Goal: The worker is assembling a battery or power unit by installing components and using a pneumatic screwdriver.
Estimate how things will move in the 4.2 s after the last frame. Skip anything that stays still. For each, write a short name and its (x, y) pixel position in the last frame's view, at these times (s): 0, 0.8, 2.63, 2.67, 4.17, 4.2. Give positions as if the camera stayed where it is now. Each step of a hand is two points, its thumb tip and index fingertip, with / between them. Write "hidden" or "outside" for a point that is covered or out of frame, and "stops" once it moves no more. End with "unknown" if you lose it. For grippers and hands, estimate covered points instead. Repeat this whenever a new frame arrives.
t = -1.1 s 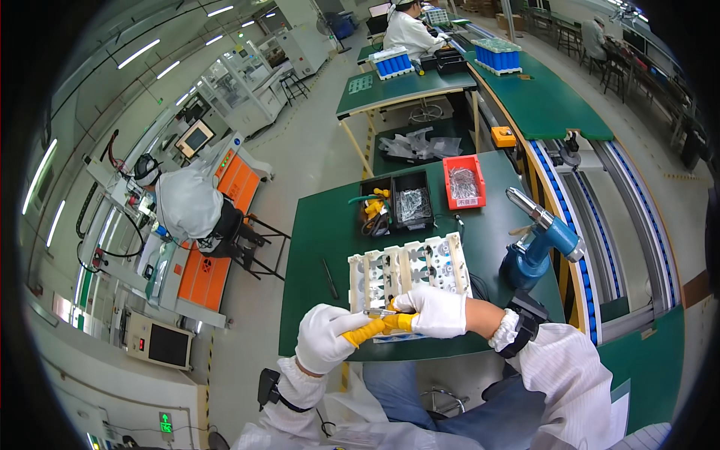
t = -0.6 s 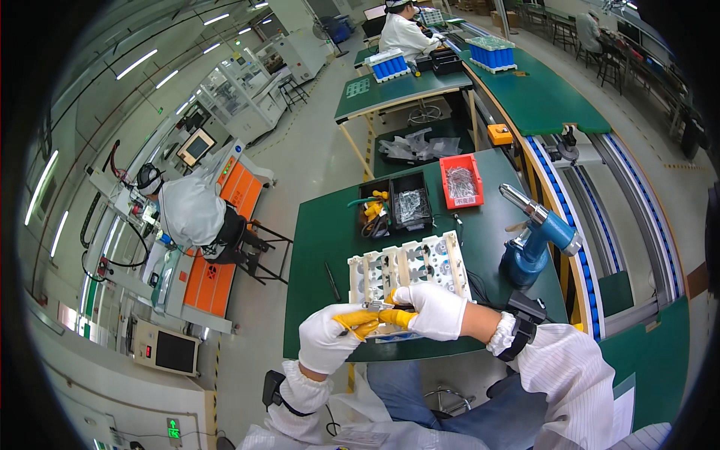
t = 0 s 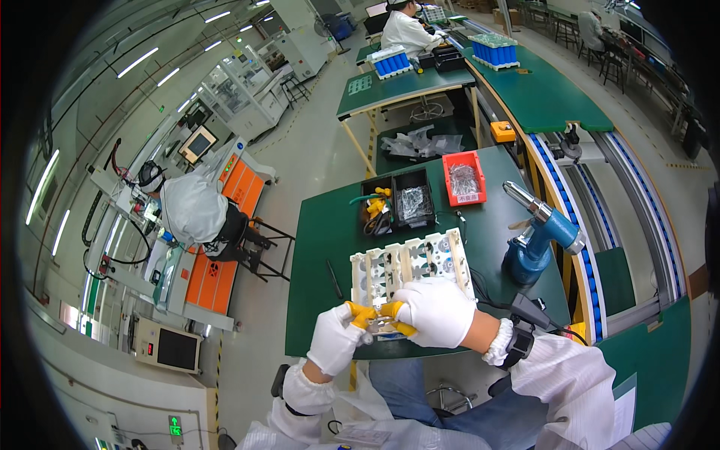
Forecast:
small metal connector strip with wire: (379, 319) (389, 304) (373, 326) (372, 328) (382, 314) (383, 314)
left hand: (369, 320)/(370, 316) (380, 312)/(381, 304) (357, 323)/(357, 320) (357, 324)/(356, 320) (381, 323)/(375, 306) (379, 321)/(375, 306)
right hand: (400, 322)/(394, 310) (409, 301)/(402, 301) (398, 332)/(391, 326) (399, 335)/(390, 331) (396, 316)/(394, 307) (395, 316)/(394, 307)

